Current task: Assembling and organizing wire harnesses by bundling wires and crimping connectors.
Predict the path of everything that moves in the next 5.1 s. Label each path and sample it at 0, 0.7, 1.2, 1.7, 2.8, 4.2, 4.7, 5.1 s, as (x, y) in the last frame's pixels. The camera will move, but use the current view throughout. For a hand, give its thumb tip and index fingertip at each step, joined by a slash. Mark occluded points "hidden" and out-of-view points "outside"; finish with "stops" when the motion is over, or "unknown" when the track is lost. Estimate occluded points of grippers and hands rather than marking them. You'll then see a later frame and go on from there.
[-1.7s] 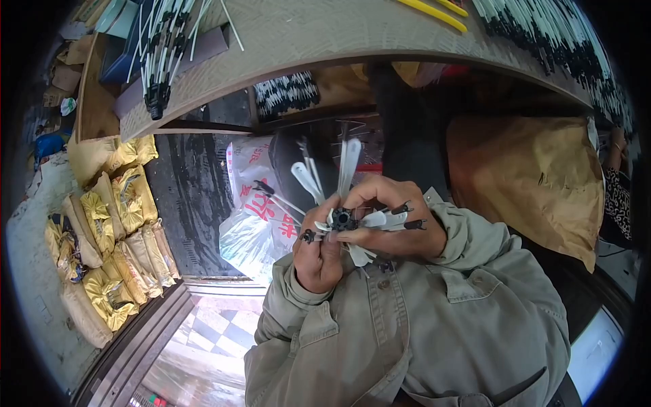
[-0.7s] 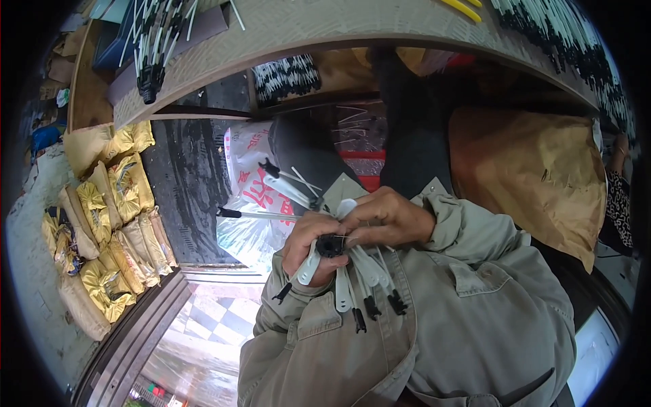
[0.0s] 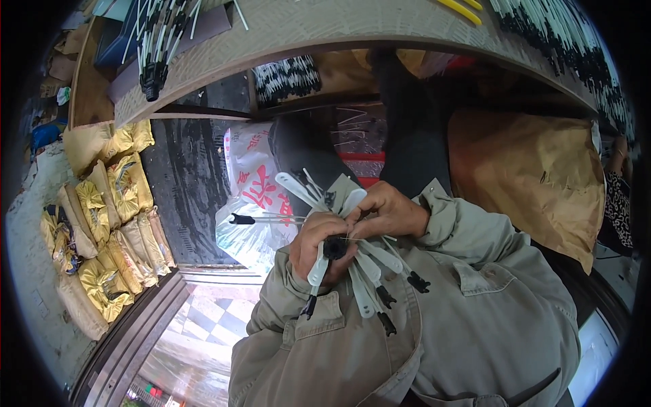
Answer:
umbrella frame with white ribs and black hub: (334, 245) (326, 196) (327, 213) (320, 231) (323, 228) (339, 238) (323, 242) (330, 242)
yellow-handled end-cutting pliers: (461, 8) (461, 8) outside (480, 26) (387, 195) (395, 225) (427, 222) (405, 206)
left hand: (353, 245)/(344, 228) (349, 200)/(340, 194) (357, 218)/(346, 191) (344, 223)/(341, 209) (362, 240)/(344, 204) (373, 260)/(368, 211) (361, 271)/(347, 215) (368, 260)/(354, 209)
right hand: (351, 241)/(353, 232) (450, 0)/outside (424, 1)/outside (453, 70)/(457, 58) (392, 172)/(385, 171) (434, 227)/(410, 192) (441, 255)/(450, 250) (420, 184)/(420, 191)

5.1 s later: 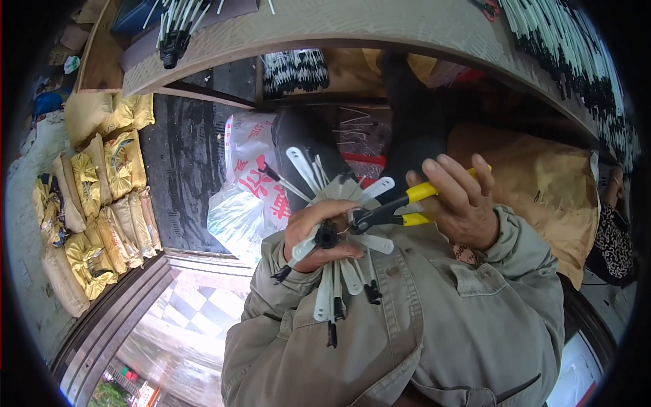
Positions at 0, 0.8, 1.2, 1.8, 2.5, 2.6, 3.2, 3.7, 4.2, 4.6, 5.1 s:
umbrella frame with white ribs and black hub: (328, 235) (338, 233) (334, 230) (333, 230) (333, 232) (336, 232) (335, 227) (340, 227) (338, 235) (342, 239) (349, 246)
yellow-handled end-cutting pliers: (405, 207) (410, 191) (408, 196) (410, 184) (413, 203) (412, 204) (407, 198) (399, 203) (400, 228) (397, 231) (410, 246)
left hand: (364, 256)/(355, 204) (370, 245)/(359, 204) (367, 247)/(354, 203) (367, 250)/(351, 200) (372, 256)/(361, 204) (371, 253)/(360, 203) (367, 248)/(361, 199) (366, 255)/(360, 201) (368, 264)/(366, 210) (368, 277)/(370, 219) (365, 279)/(376, 223)
right hand: (421, 187)/(421, 192) (416, 167)/(418, 168) (413, 164)/(418, 174) (420, 163)/(422, 169) (417, 178)/(420, 188) (418, 182)/(420, 190) (415, 171)/(412, 176) (432, 184)/(405, 178) (438, 251)/(392, 231) (431, 242)/(391, 230) (448, 264)/(426, 255)

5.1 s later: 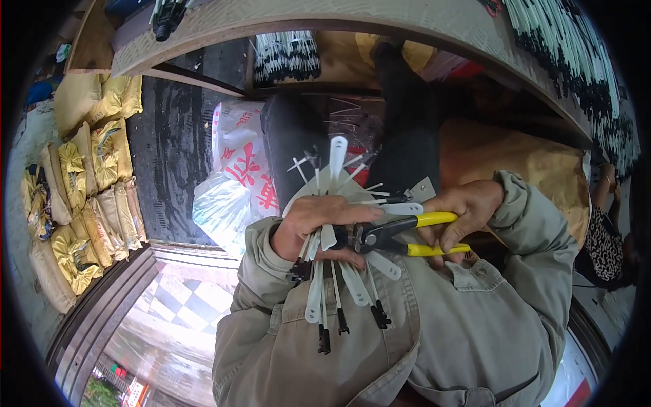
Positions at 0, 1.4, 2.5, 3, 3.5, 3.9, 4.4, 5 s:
umbrella frame with white ribs and black hub: (341, 236) (321, 220) (338, 219) (92, 138) outside outside stops
yellow-handled end-cutting pliers: (409, 234) (383, 198) (417, 202) (449, 9) outside outside stops
left hand: (358, 270)/(371, 210) (361, 240)/(342, 193) (366, 248)/(365, 205) (37, 145)/(61, 103) unknown
right hand: (446, 255)/(423, 245) (401, 203)/(398, 188) (444, 219)/(438, 197) (459, 45)/(475, 24) (447, 17)/(465, 6) (497, 19)/(500, 17) outside unknown

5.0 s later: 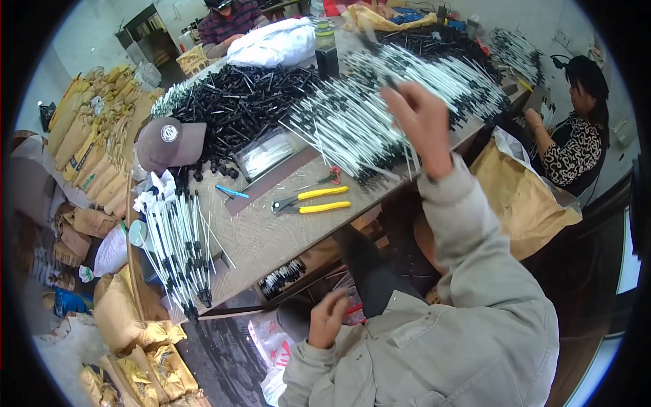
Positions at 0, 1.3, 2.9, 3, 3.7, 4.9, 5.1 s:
bunch of white umbrella ribs with black tips: (395, 100) (306, 286) (330, 288) (330, 288) (328, 289) (311, 272) (314, 274)
white folding umbrella rib: hidden hidden outside outside outside (329, 268) (330, 264)
left hand: (345, 301)/(345, 290) (292, 276)/(287, 268) (317, 276)/(333, 277) (317, 276)/(334, 277) (315, 278)/(332, 279) (311, 265)/(319, 251) (308, 267)/(315, 256)
right hand: (385, 94)/(388, 98) (364, 90)/(369, 90) outside outside outside (340, 278)/(327, 263) (335, 277)/(325, 250)

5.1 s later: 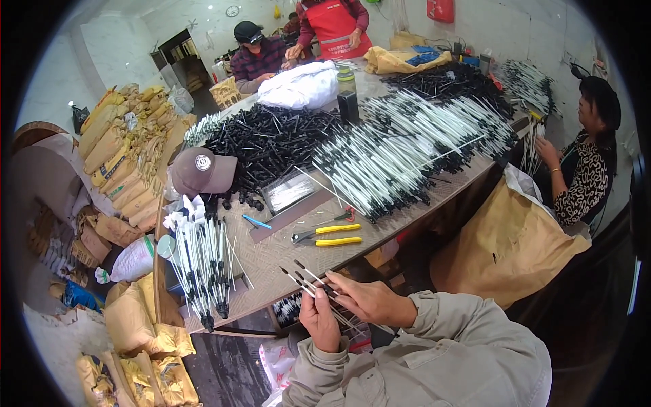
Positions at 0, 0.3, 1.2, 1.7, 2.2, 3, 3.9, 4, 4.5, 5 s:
bunch of white umbrella ribs with black tips: (320, 299) (329, 311) (340, 318) (337, 317) (339, 320) (281, 300) (303, 312) (308, 312) (318, 314) (329, 316)
white folding umbrella rib: hidden hidden (383, 122) hidden hidden (302, 271) (300, 294) (307, 293) hidden hidden
left hand: (315, 292)/(323, 283) (306, 294)/(312, 285) (317, 303)/(330, 300) (319, 303)/(333, 301) (321, 304)/(334, 302) (271, 286)/(264, 276) (283, 301)/(284, 292) (291, 305)/(292, 295) (318, 306)/(325, 299) (326, 304)/(337, 300)
right hand: (338, 302)/(330, 277) (332, 302)/(329, 275) (381, 140)/(383, 148) (378, 168)/(385, 167) (378, 167)/(388, 165) (345, 288)/(343, 284) (361, 165)/(363, 163) (358, 163)/(361, 160) (349, 161)/(352, 158) (367, 96)/(357, 96)

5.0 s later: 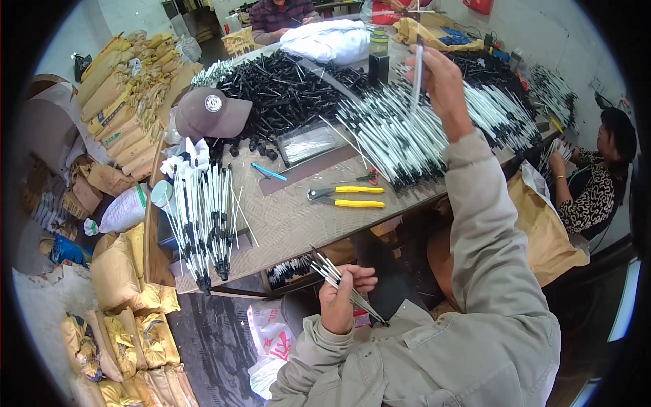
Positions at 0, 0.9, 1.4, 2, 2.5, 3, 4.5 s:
bunch of white umbrella ribs with black tips: (344, 286) (316, 272) (332, 283) (333, 277) (328, 267) (318, 284) (354, 286)
white folding umbrella rib: (417, 71) (333, 261) hidden hidden hidden hidden hidden
white folding umbrella rib: hidden hidden hidden (492, 157) (354, 261) hidden hidden
left hand: (342, 272)/(354, 269) (313, 255)/(310, 246) (319, 274)/(331, 264) (325, 259)/(336, 251) (321, 248)/(321, 235) (290, 274)/(283, 257) (354, 271)/(360, 263)
right hand: (420, 58)/(407, 56) (362, 255)/(355, 249) (390, 121)/(399, 123) (502, 158)/(487, 150) (368, 265)/(362, 257) (375, 142)/(375, 142) (456, 136)/(451, 137)

